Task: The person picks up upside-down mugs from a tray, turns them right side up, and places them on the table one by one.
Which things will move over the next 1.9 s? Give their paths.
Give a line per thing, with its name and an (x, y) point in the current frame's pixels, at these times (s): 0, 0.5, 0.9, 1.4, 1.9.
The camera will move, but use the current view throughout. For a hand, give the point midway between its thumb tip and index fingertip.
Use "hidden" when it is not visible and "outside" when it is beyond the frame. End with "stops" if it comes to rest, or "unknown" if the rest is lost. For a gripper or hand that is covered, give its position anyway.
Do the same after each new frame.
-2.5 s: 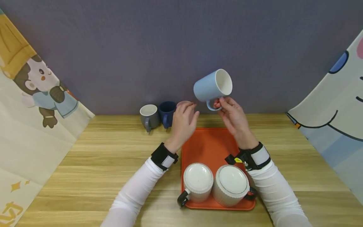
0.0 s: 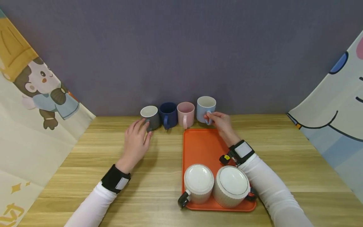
light blue mug: (206, 109) (203, 116) (203, 118) (203, 118) hidden
left hand: (150, 128) (142, 132) (139, 131) (139, 130) unknown
right hand: (209, 114) (206, 119) (206, 121) (206, 122) unknown

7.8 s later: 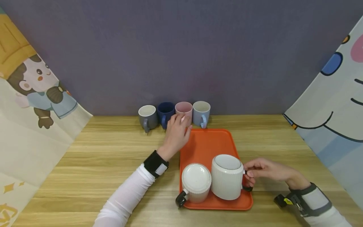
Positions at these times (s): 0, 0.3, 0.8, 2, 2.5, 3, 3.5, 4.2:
large white ribbed mug with black rim: (227, 177) (227, 169) (223, 151) (214, 114) (217, 100) (211, 92) (208, 91) (205, 91)
left hand: (192, 123) (191, 121) (192, 121) (195, 126) (202, 124) (208, 114) (205, 105) (201, 104)
right hand: (251, 179) (252, 172) (247, 157) (234, 125) (232, 110) (226, 103) (218, 103) (212, 105)

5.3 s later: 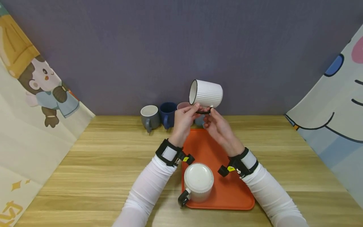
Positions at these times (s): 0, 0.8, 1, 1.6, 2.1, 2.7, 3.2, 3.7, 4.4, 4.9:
large white ribbed mug with black rim: (206, 94) (204, 96) (203, 95) (202, 96) (204, 96) (211, 96) (217, 98) (223, 103) (223, 109) (223, 111)
left hand: (202, 105) (203, 106) (203, 106) (201, 105) (203, 104) (212, 102) (221, 104) (227, 108) (229, 113) (230, 115)
right hand: (212, 109) (209, 112) (208, 112) (206, 112) (208, 113) (228, 114) (238, 123) (247, 133) (259, 139) (264, 141)

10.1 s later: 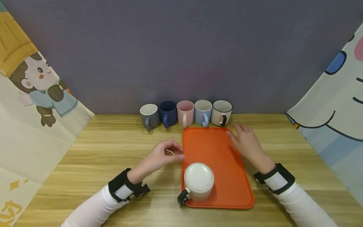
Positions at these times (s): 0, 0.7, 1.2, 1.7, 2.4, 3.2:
left hand: (185, 156) (185, 193) (187, 198) (188, 195) (190, 185) unknown
right hand: (232, 129) (224, 128) stops

